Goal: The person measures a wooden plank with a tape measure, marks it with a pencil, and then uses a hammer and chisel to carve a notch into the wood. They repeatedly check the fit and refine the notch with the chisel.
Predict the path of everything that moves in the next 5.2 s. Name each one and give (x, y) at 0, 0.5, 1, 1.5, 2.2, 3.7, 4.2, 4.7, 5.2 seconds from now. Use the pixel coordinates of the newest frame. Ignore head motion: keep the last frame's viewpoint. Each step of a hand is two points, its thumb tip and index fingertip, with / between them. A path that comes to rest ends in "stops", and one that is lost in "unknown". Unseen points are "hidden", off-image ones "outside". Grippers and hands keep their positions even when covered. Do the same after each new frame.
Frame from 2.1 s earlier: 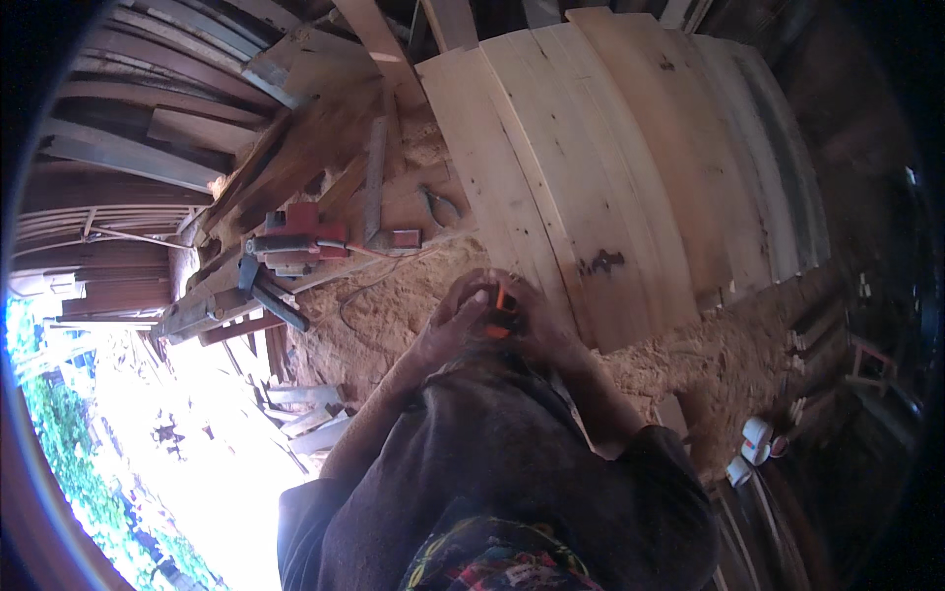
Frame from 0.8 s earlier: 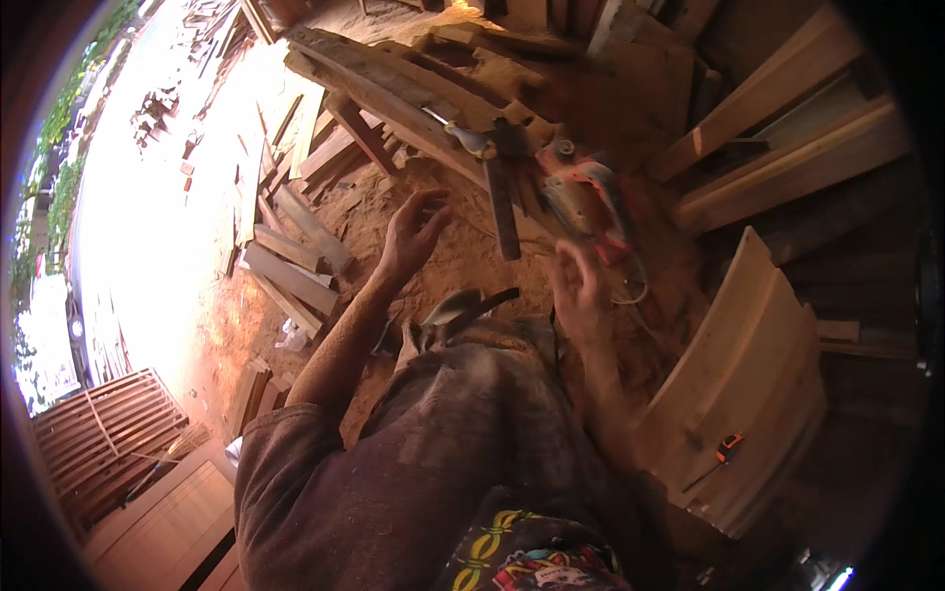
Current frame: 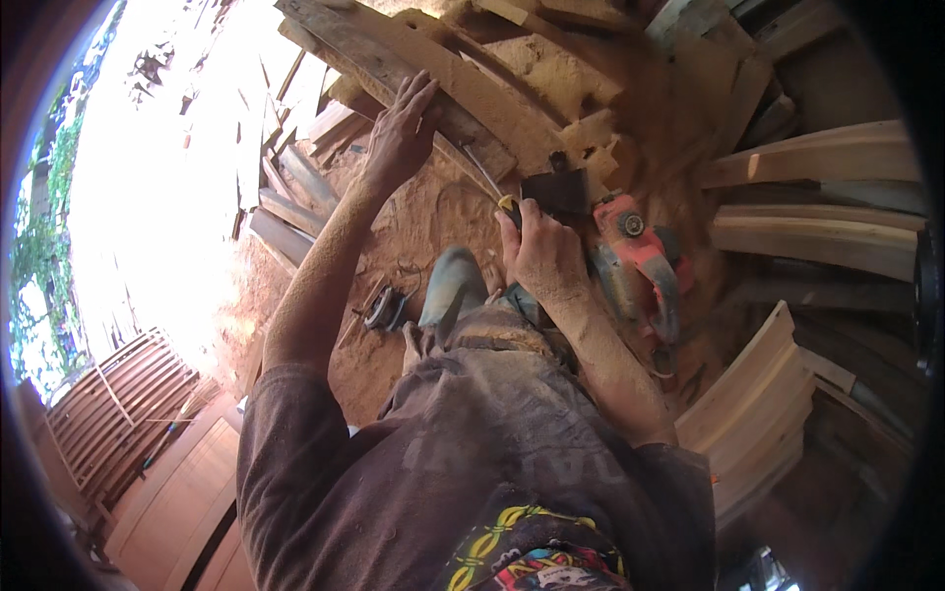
yellow and black screwdriver: (502, 198) (517, 206) (505, 235) (503, 232) (489, 204) (485, 164) (490, 161) (481, 160) (467, 147)
black-handled hatchet: (558, 197) (558, 197) (558, 197) (558, 197) (558, 197) (577, 235) (561, 302) (553, 310) (545, 351)
left hand: (434, 112)/(431, 78) (448, 122)/(447, 72) (450, 148)/(463, 91) (453, 148)/(464, 93) (453, 145)/(460, 92) (523, 256)/(549, 233) (532, 253)/(558, 232) (518, 250)/(548, 224) (514, 247)/(501, 222)
right hand: (501, 216)/(523, 218) (505, 220)/(531, 222) (485, 234)/(506, 245) (490, 236)/(501, 244) (480, 214)/(494, 224) (531, 273)/(574, 260) (543, 311)/(560, 314) (517, 312)/(524, 318) (509, 342)/(514, 347)

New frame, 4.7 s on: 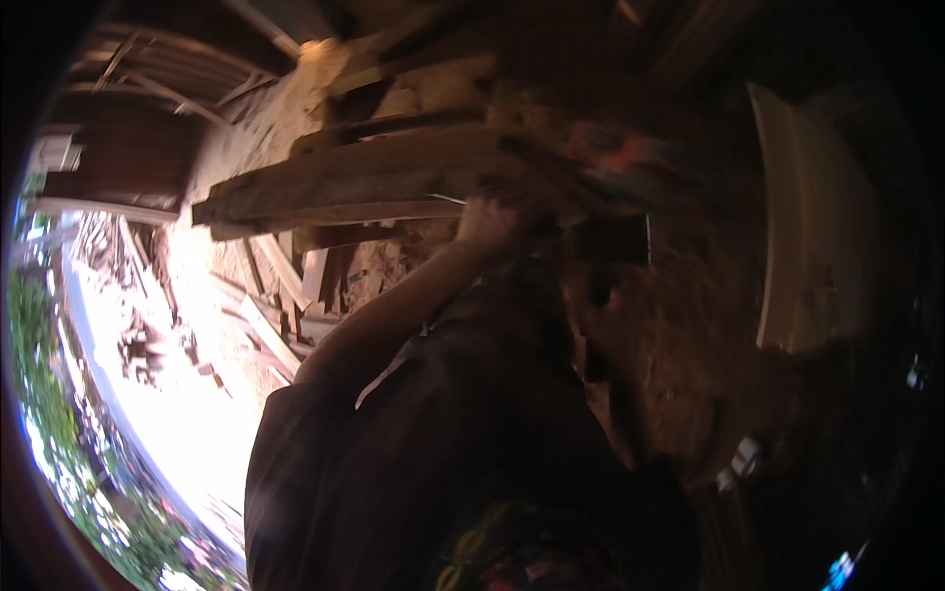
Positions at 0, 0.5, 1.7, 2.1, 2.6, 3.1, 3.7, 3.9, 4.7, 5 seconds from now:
yellow and black screwdriver: (450, 199) (437, 199) (518, 205) (523, 194) (461, 200) (499, 227) (503, 229) (499, 227) (504, 220) (492, 207)
black-handled hatchet: (605, 254) (637, 292) (545, 184) (507, 153) (543, 167) (517, 169) stops
weathered grey wooden beam: (340, 194) (340, 194) (340, 194) (340, 194) (340, 194) (347, 201) (344, 197) (343, 201) (336, 194) (155, 389)
left hand: (540, 237)/(541, 197) (534, 237)/(509, 229) (544, 222)/(526, 201) (546, 226)/(535, 196) (469, 212)/(467, 162) (399, 225)/(387, 182) (405, 222)/(395, 173) (404, 220)/(394, 172) (408, 209)/(397, 161) (299, 414)/(204, 353)
right hand: (582, 281)/(591, 281) (597, 310)/(604, 311) (535, 222)/(553, 200) (511, 193)/(518, 180) (470, 216)/(500, 203) (491, 243)/(511, 228) (490, 246)/(514, 229) (489, 242)/(510, 226) (495, 236)/(514, 225) (500, 228)/(511, 208)

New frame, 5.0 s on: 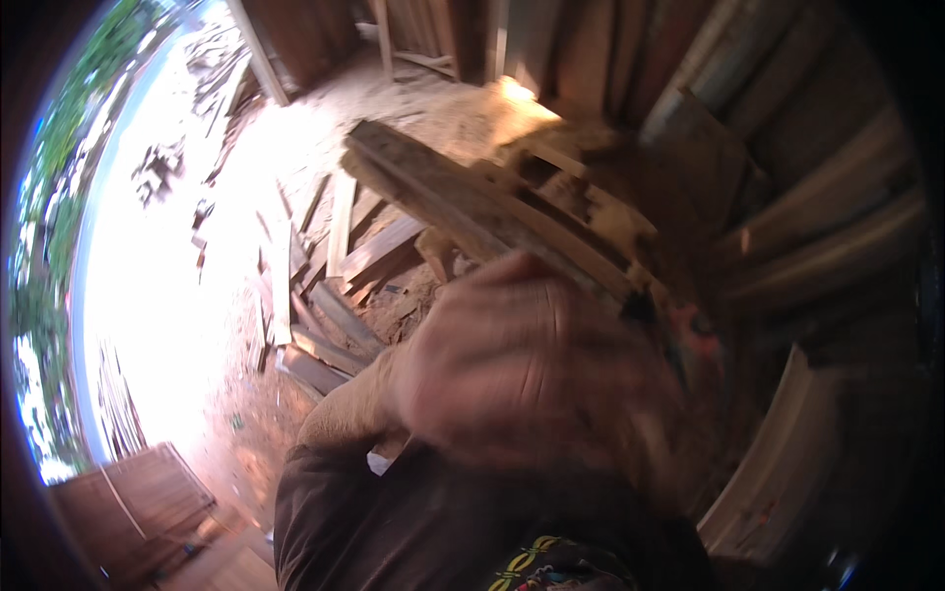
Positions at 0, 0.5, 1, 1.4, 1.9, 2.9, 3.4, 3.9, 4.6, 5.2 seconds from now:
yellow and black screwdriver: (603, 339) (603, 320) (613, 339) (634, 311) (620, 313) (600, 341) (591, 353) (586, 358) (630, 332) (586, 268)
weathered grey wooden beam: (472, 199) (472, 199) (472, 199) (445, 199) (453, 205) (426, 275) (426, 275) (538, 228) (503, 202) (479, 195)
left hand: (595, 429)/(641, 357) outside (585, 237)/(578, 175) (570, 275)/(574, 222) (566, 273)/(571, 228) outside (552, 260)/(563, 212) (530, 295)/(541, 258) (540, 296)/(551, 259) (540, 281)/(559, 250)
right hand: (596, 357)/(608, 346) (620, 364)/(629, 346) (631, 342)/(629, 340) (655, 306)/(655, 308) (646, 296)/(647, 299) (588, 373)/(593, 370) (586, 367)/(587, 362) (581, 377)/(585, 365) (628, 354)/(632, 348) (581, 277)/(577, 265)

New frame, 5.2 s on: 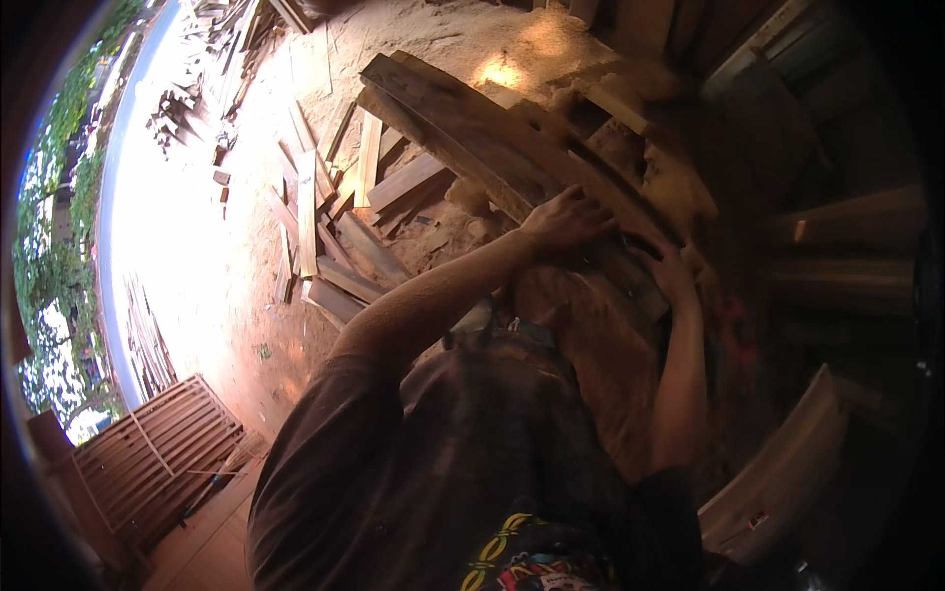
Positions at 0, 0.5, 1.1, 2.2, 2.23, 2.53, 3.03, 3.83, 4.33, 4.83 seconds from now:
yellow and black screwdriver: (638, 244) (616, 237) stops
red-handled pincers: hidden hidden hidden (769, 429) (769, 424) (698, 391) (654, 371) (662, 356) (662, 337) (666, 369)
weathered grey wooden beam: (520, 174) (578, 203) (613, 247) (609, 271) (609, 271) (587, 232) (488, 125) (457, 115) (440, 114) (476, 127)
left hand: (584, 247)/(610, 216) (565, 240)/(592, 211) (564, 252)/(593, 211) (571, 253)/(588, 213) (572, 253)/(588, 213) (581, 267)/(610, 217) (500, 197)/(539, 131) (508, 205)/(534, 153) (515, 204)/(536, 157) (503, 204)/(516, 157)
right hand: (630, 249)/(628, 233) (680, 311)/(693, 303) (658, 363)/(678, 356) (757, 405)/(766, 385) (758, 400)/(767, 379) (693, 377)/(690, 363) (645, 406)/(668, 381) (663, 393)/(675, 354) (664, 386)/(681, 335) (663, 407)/(683, 408)

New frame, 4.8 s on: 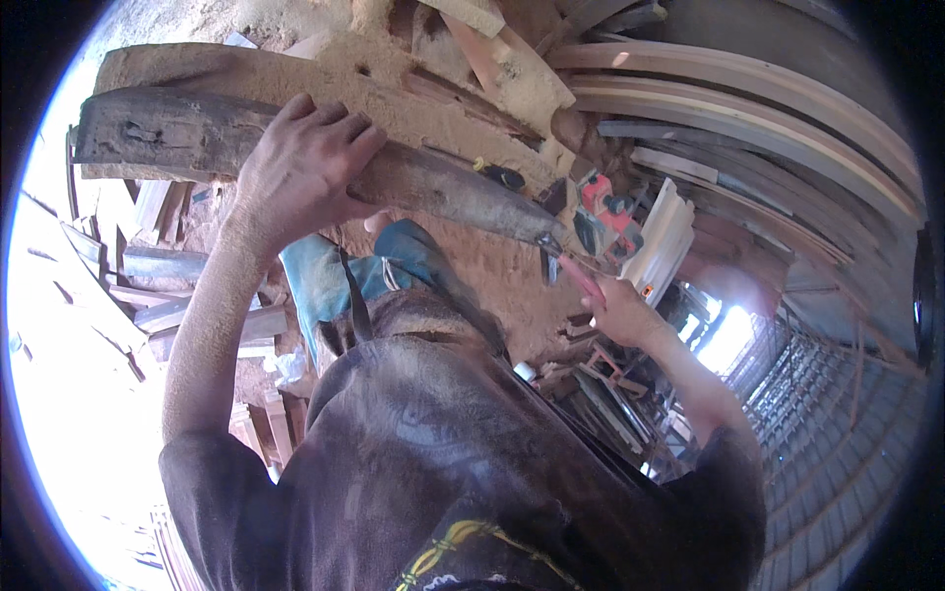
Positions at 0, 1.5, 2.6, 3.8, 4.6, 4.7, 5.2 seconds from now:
red-handled pincers: (573, 270) (574, 272) (561, 286) (571, 272) (564, 273) (565, 273) (556, 281)
weathered grey wooden beam: (347, 160) (349, 161) (363, 175) (379, 161) (350, 159) (352, 159) (356, 178)
left hand: (375, 204)/(370, 137) (369, 204)/(373, 138) (342, 203)/(358, 139) (340, 180)/(352, 114) (353, 198)/(366, 129) (323, 177)/(341, 99) (247, 188)/(268, 114)
right hand: (585, 304)/(595, 293) (595, 310)/(602, 277) (575, 310)/(583, 300) (587, 309)/(598, 276) (594, 321)/(612, 280) (594, 317)/(612, 282) (586, 321)/(604, 293)

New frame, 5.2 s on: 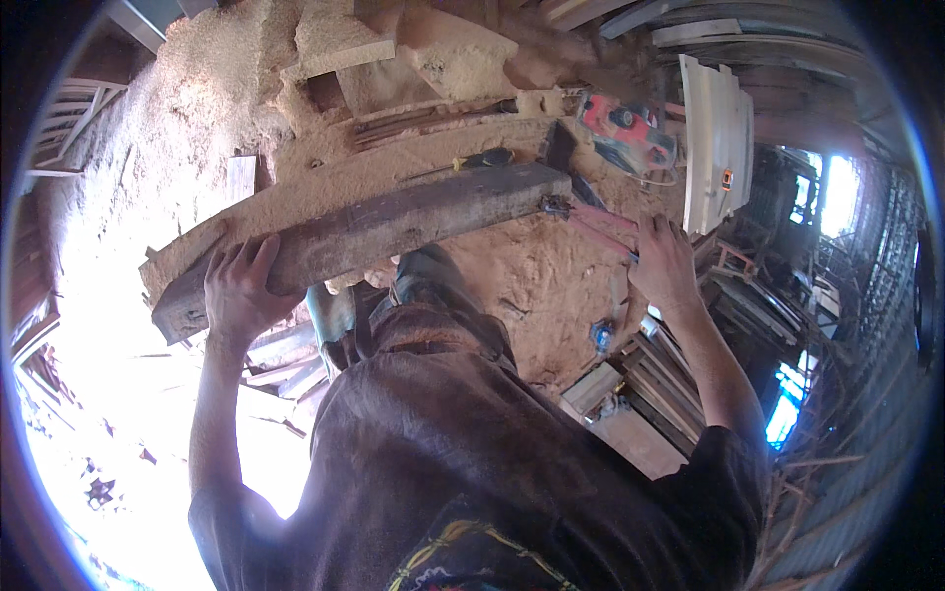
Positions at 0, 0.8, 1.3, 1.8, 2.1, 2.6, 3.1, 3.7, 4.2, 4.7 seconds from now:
red-handled pincers: (594, 225) (597, 208) (594, 215) (598, 220) (587, 236) (585, 244) (581, 239) (579, 230) (578, 214) (573, 192)
weathered grey wooden beam: (366, 233) (348, 226) (359, 231) (372, 231) (384, 241) (387, 242) (381, 247) (377, 242) (372, 235) (369, 216)
left hand: (293, 285)/(274, 235) (305, 269)/(286, 215) (303, 279)/(280, 227) (292, 287)/(277, 231) (281, 299)/(271, 246) (285, 296)/(269, 248) (282, 307)/(270, 253) (275, 299)/(271, 251) (278, 287)/(271, 237) (273, 273)/(262, 230)
right hand: (640, 252)/(645, 217) (645, 244)/(644, 205) (642, 253)/(644, 217) (636, 243)/(649, 222) (624, 258)/(636, 240) (624, 248)/(629, 237) (618, 245)/(622, 231) (615, 238)/(615, 226) (611, 223)/(611, 210) (605, 211)/(601, 184)

